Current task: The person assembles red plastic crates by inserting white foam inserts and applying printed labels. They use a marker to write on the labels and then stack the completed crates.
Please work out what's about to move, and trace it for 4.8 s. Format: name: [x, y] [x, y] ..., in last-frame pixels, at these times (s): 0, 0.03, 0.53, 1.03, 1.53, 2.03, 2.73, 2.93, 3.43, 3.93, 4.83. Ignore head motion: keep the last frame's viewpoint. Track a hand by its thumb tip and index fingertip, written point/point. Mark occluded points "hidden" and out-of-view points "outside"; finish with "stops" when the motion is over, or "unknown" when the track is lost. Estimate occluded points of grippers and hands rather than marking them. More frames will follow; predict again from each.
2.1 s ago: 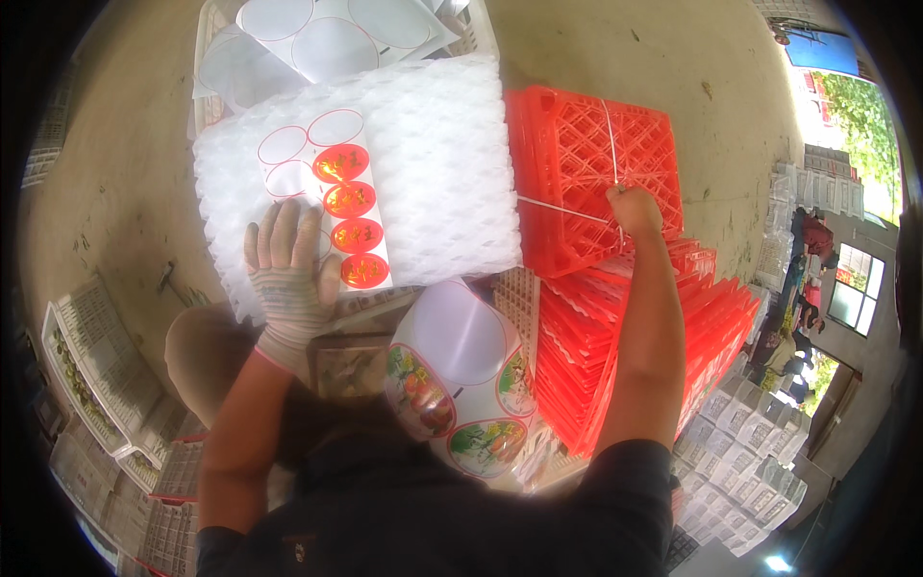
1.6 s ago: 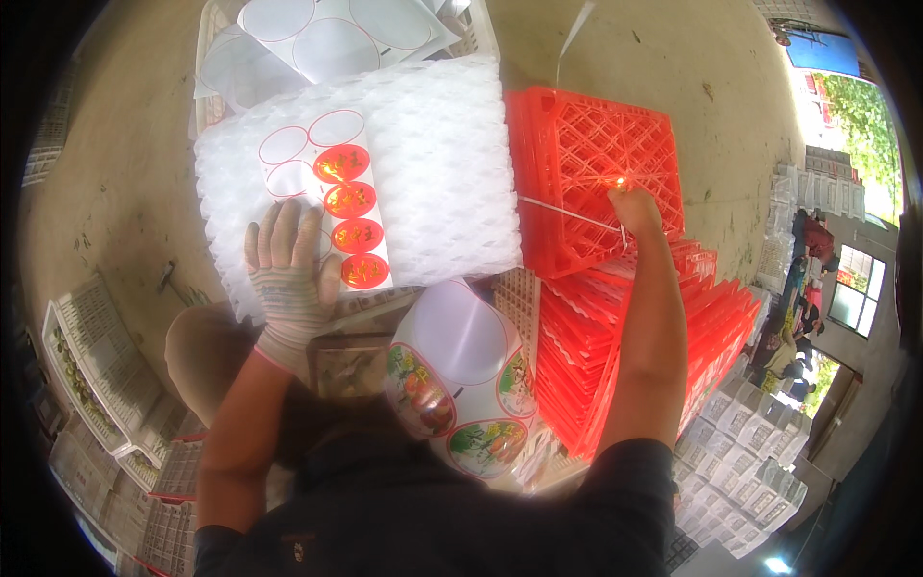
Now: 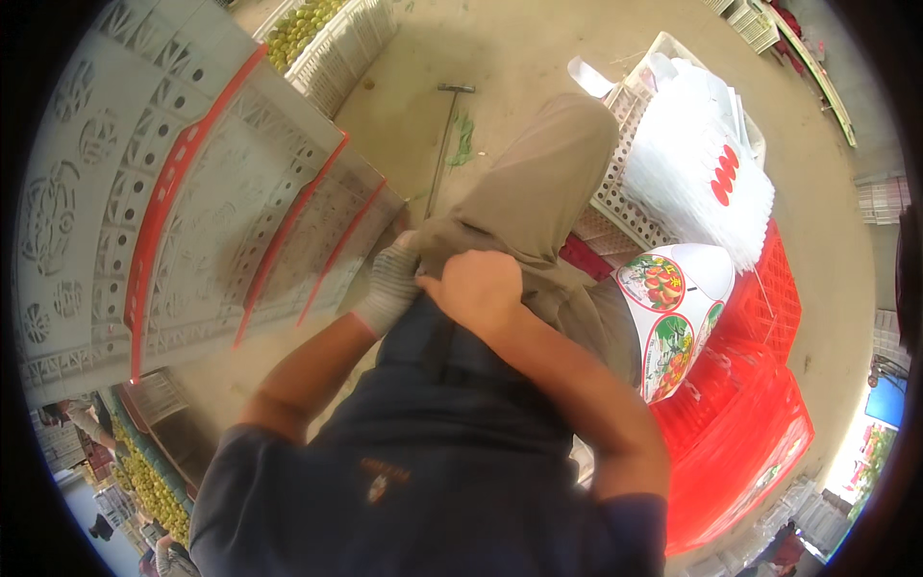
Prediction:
sheet of red oval stickers: [712, 170] [712, 170] [712, 170] [712, 170] [712, 170] [712, 170] [718, 172] [707, 173] [653, 143] [570, 155] [548, 164]
red oval sticker: [730, 156] [730, 156] [730, 156] [730, 156] [730, 156] [730, 156] [730, 156] [727, 156] [687, 127] [591, 146] hidden
red oval sticker: [725, 167] [725, 167] [725, 167] [725, 167] [725, 167] [725, 167] [725, 167] [723, 170] [688, 150] [585, 161] hidden
left hand: [426, 256]/[430, 234] [429, 251]/[432, 229] [441, 214]/[438, 198] [443, 238]/[451, 223] [445, 216]/[459, 203] [453, 211]/[464, 197] [597, 191]/[609, 180] [645, 212]/[653, 202] [661, 174]/[649, 168] [564, 162]/[557, 167] [544, 168]/[533, 156]
right hand: [438, 279]/[465, 284] [433, 273]/[459, 280] [412, 317]/[423, 317] [413, 315]/[426, 320] [418, 323]/[420, 321] [441, 300]/[443, 302] [718, 199]/[720, 198] [717, 202]/[716, 211] [677, 216]/[677, 199] [696, 270]/[704, 256] [753, 332]/[764, 312]

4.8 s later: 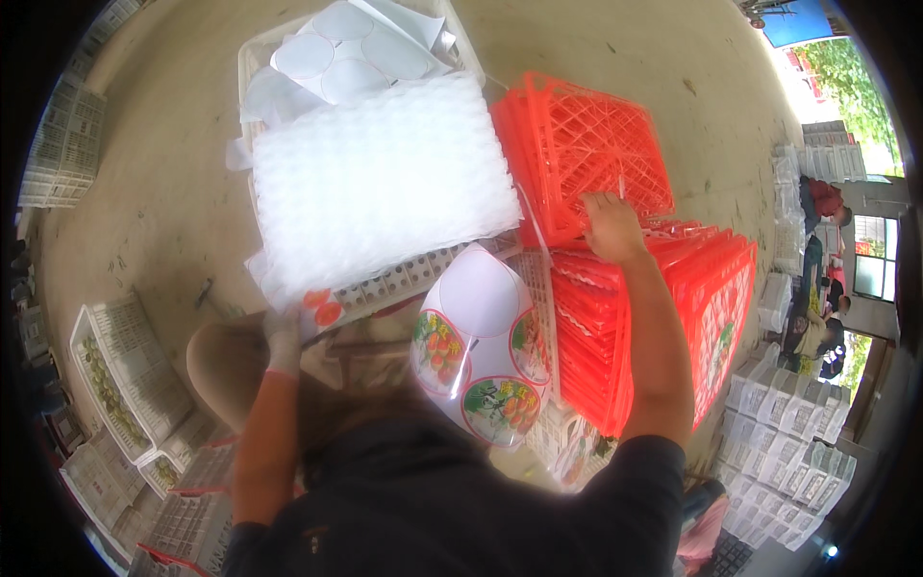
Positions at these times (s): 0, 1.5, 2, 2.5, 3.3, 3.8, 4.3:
sheet of red oval stickers: [296, 293] [207, 315] [279, 327] [302, 349] [309, 362] [288, 347] [307, 333]
red plastic lattice crate lid: [603, 156] [374, 162] stops
red oval sticker: hidden [194, 288] [292, 286] [328, 306] [352, 320] [475, 143] hidden
red oval sticker: hidden [216, 298] [295, 325] [326, 349] [324, 360] [314, 352] [334, 335]
left hand: [296, 306]/[282, 302] [224, 343]/[215, 325] [280, 357]/[291, 336] [311, 377]/[320, 318] [315, 384]/[332, 332] [303, 383]/[315, 337] [316, 367]/[326, 330]
right hand: [590, 226]/[584, 195] [329, 267]/[298, 237] [323, 302]/[332, 263] [347, 293]/[349, 256] [358, 319]/[353, 318] [464, 156]/[464, 155] [441, 166]/[458, 130]

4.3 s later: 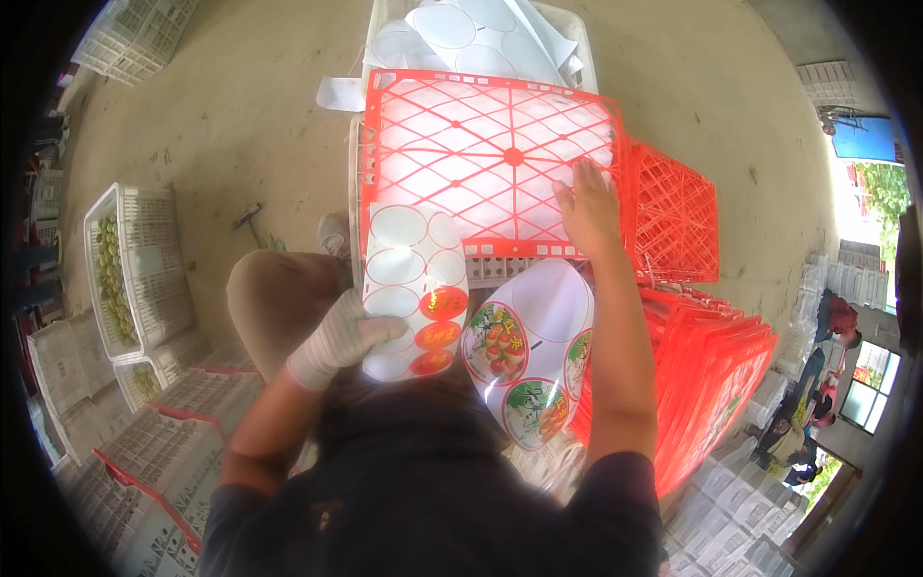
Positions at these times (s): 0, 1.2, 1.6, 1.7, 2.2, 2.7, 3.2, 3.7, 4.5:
sheet of red oval stickers: [414, 293] [388, 318] [320, 297] [330, 316] [371, 246] [366, 250] [372, 264] [378, 271] [378, 271]
red oval sticker: [443, 303] [440, 294] [460, 148] [433, 135] [414, 158] [417, 149] stops
sheet of large round fruit labels: [529, 351] [529, 351] [529, 351] [529, 351] [529, 351] [529, 351] [530, 357] [524, 351] [549, 363]
left hand: [398, 329]/[418, 295] [403, 338]/[422, 307] [343, 327]/[349, 298] [343, 329]/[348, 308] [381, 256]/[384, 259] [374, 272]/[346, 257] [377, 292]/[351, 268] [456, 339]/[465, 336] [507, 421]/[511, 412]
right hand: [560, 182]/[584, 156] [447, 288]/[440, 294] [454, 149]/[457, 153] [429, 129]/[433, 125] [399, 192]/[411, 157] [465, 226]/[469, 204] [576, 324]/[598, 300] [569, 328]/[594, 304] [518, 421]/[533, 405]

